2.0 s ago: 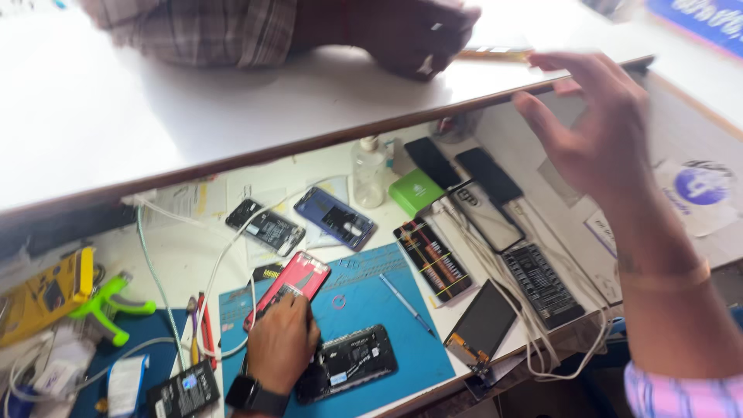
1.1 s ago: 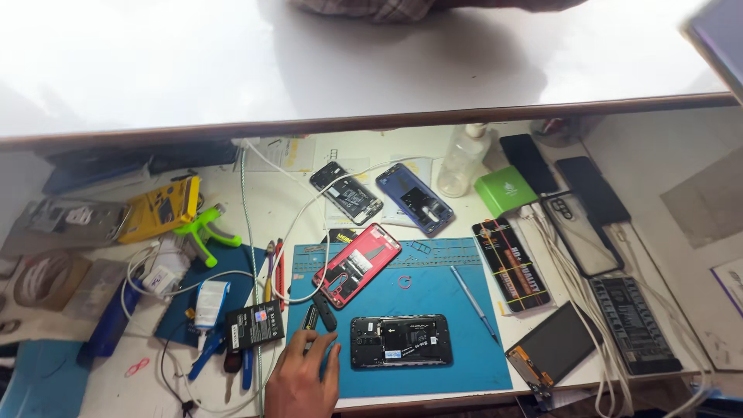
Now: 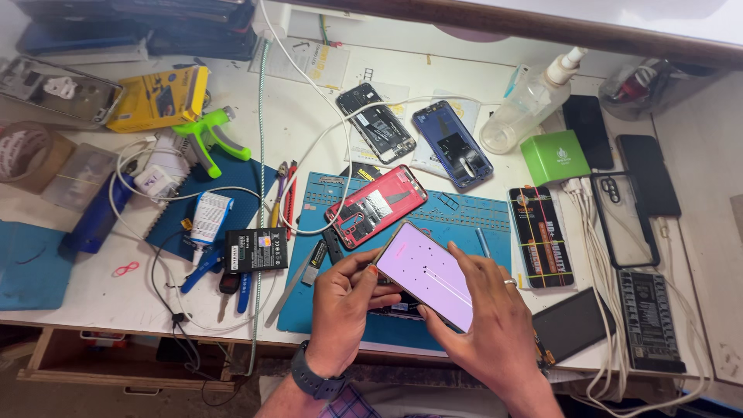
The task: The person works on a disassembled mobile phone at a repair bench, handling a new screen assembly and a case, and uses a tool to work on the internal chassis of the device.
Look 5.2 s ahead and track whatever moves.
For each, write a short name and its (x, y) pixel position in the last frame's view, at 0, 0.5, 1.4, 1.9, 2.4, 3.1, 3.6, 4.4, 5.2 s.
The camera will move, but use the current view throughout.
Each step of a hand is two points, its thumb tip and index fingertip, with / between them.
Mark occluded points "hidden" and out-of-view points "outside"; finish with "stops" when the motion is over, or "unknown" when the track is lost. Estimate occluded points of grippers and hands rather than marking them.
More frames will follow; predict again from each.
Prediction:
yellow-green smartphone: (430, 276) (435, 276) (435, 279) (432, 281) (446, 273) (454, 250) (475, 252) (523, 269) (477, 290)
clear phone case: hidden hidden hidden hidden (440, 273) (445, 250) (435, 233) (282, 162) (282, 162)
left hand: (374, 264)/(388, 251) (374, 270)/(388, 257) (369, 269)/(384, 260) (374, 273)/(385, 259) (391, 277)/(406, 263) (418, 310)/(430, 282) (408, 294)/(411, 258) (334, 282)/(321, 274) (335, 299)/(326, 293)
right hand: (425, 311)/(453, 243) (438, 315)/(464, 244) (442, 319)/(480, 252) (428, 321)/(469, 240) (428, 313)/(456, 249) (440, 263)/(453, 238) (465, 276)/(449, 224) (558, 266)/(500, 245) (511, 272)/(500, 261)

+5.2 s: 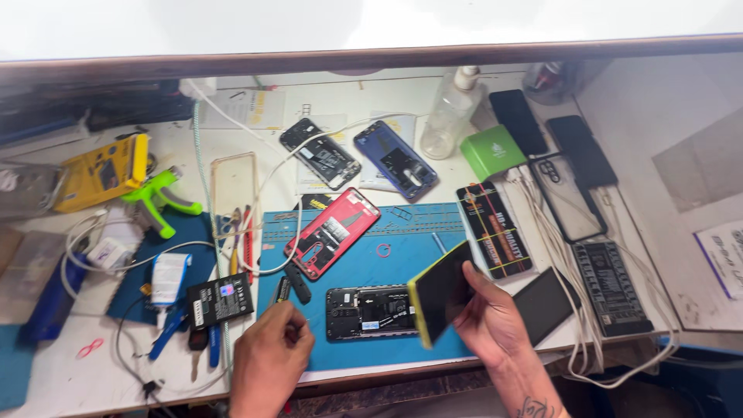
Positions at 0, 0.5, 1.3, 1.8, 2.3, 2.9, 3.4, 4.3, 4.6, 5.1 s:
yellow-green smartphone: (443, 293) (457, 290) (436, 296) (436, 295) (439, 292) (445, 280) (422, 284) (422, 284) (424, 282) (416, 295)
small SIM tray: hidden hidden hidden hidden hidden hidden hidden hidden (365, 293) (349, 315)
left hand: (307, 330)/(297, 327) (302, 325)/(304, 307) (381, 291)/(374, 289) (384, 293)/(377, 293) (383, 284)/(378, 290) (273, 292)/(271, 283) (353, 283)/(361, 281) (352, 283)/(360, 281) (351, 283)/(357, 282) (341, 328)/(341, 320)
right hand: (472, 268)/(462, 260) (474, 268)/(467, 262) (460, 276)/(451, 249) (461, 277)/(453, 252) (468, 279)/(468, 249) (474, 270)/(489, 238) (452, 272)/(471, 237) (449, 274)/(469, 239) (452, 272)/(471, 240) (440, 285)/(457, 251)

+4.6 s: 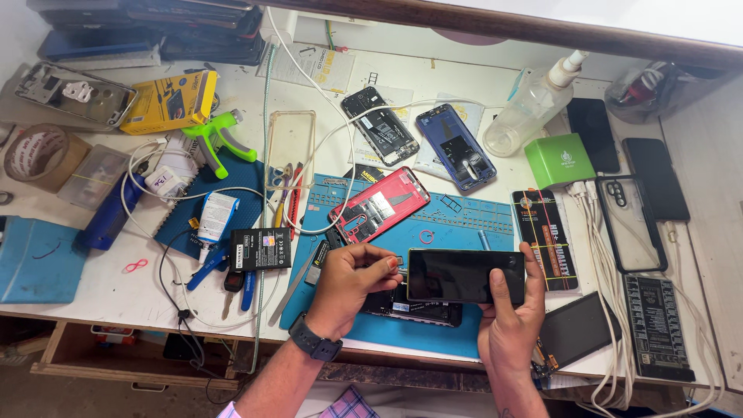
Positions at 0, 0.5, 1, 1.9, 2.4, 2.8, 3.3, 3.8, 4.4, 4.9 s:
yellow-green smartphone: (466, 276) (453, 287) (449, 289) (444, 293) stops
small SIM tray: (402, 273) (393, 288) (390, 285) (359, 276) (357, 273) (370, 262) (381, 255) (383, 257) (387, 259) (376, 273)
left hand: (390, 259)/(395, 260) (382, 299)/(385, 290) (379, 291)/(386, 285) (357, 281)/(352, 276) (350, 276)/(354, 271) (363, 266)/(363, 260) (376, 265)/(377, 258) (377, 266)/(380, 260) (380, 271)/(383, 262) (366, 271)/(372, 262)
right hand: (495, 274)/(521, 246) (479, 283)/(502, 255) (472, 290)/(500, 267) (456, 326)/(488, 268) (451, 308)/(478, 256) (385, 265)/(376, 252) (389, 258)/(383, 245) (392, 259)/(386, 247) (395, 263)/(387, 249) (385, 272)/(380, 263)

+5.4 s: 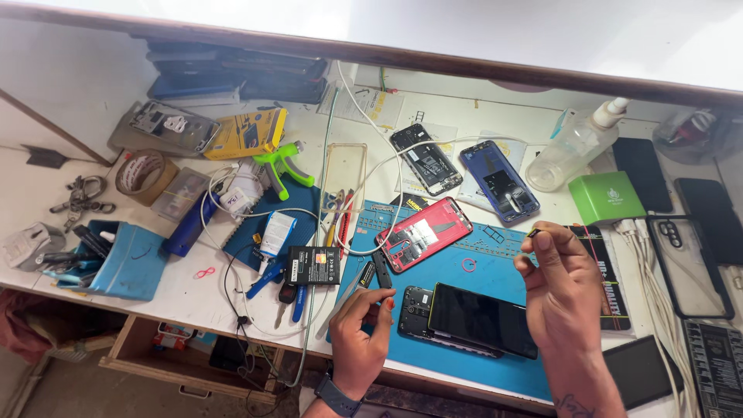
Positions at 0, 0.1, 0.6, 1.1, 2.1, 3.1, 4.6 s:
white printed paper pouch: (363, 106) (363, 106) (363, 106) (363, 106) hidden (464, 275) (458, 300)
small SIM tray: (533, 233) (509, 246) (403, 303) hidden hidden hidden hidden
left hand: (390, 301)/(393, 292) (391, 302)/(391, 294) (399, 307)/(399, 302) (386, 304)/(384, 299) (386, 304)/(383, 299) (396, 290)/(400, 288) (443, 305)/(450, 283)
right hand: (544, 239)/(538, 232) (527, 245)/(525, 245) (416, 305)/(412, 299) (401, 115)/(404, 102) (463, 82)/(468, 76) (486, 321)/(477, 215) (436, 321)/(439, 261)

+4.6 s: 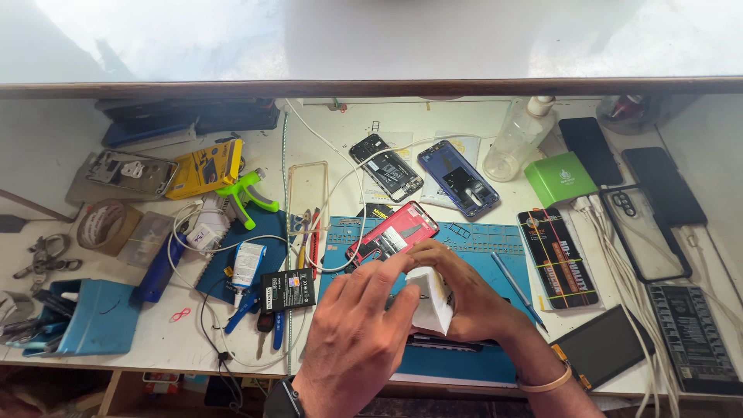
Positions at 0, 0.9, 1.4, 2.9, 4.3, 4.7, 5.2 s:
clear phone case: (306, 207) (284, 224) (356, 317) (378, 333) (427, 336) (451, 336) (425, 316)
white printed paper pouch: (428, 300) (460, 272) (435, 278) (437, 327) (429, 344) (452, 350) (422, 357)
left hand: (407, 309)/(409, 287) (254, 258)/(251, 249) (303, 370)/(292, 366) (317, 368)/(308, 352) (424, 401)/(409, 342) (417, 372)/(432, 353) (385, 342)/(395, 320)
right hand: (414, 323)/(405, 264) (440, 324)/(435, 241) (426, 335)/(409, 248) (433, 381)/(388, 296) (404, 380)/(395, 272) (449, 395)/(401, 272) (410, 341)/(394, 293)

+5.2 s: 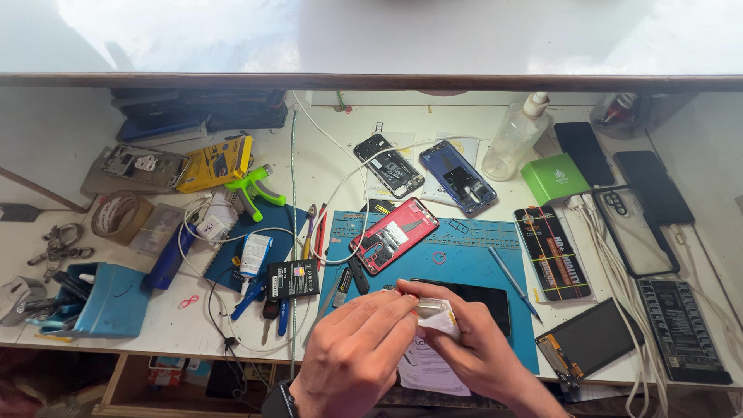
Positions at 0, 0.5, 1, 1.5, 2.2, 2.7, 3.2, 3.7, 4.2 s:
white printed paper pouch: (432, 346) (453, 275) (451, 245) (507, 197) (529, 221) (553, 196) (472, 305) (459, 347) (445, 372)
left hand: (397, 330)/(408, 309) (383, 292)/(383, 276) (411, 272)/(408, 245) (383, 271)/(386, 264) (397, 289)/(402, 283) (400, 300)/(403, 297) (430, 331)/(414, 284) (439, 341)/(431, 314) (426, 377)/(423, 361)
right hand: (419, 333)/(404, 285) (480, 256)/(481, 238) (440, 260)/(447, 216) (484, 280)/(463, 268) (503, 313)/(478, 304) (537, 294)/(535, 270) (493, 297)/(482, 274) (477, 318)/(460, 310) (468, 371)/(464, 355)

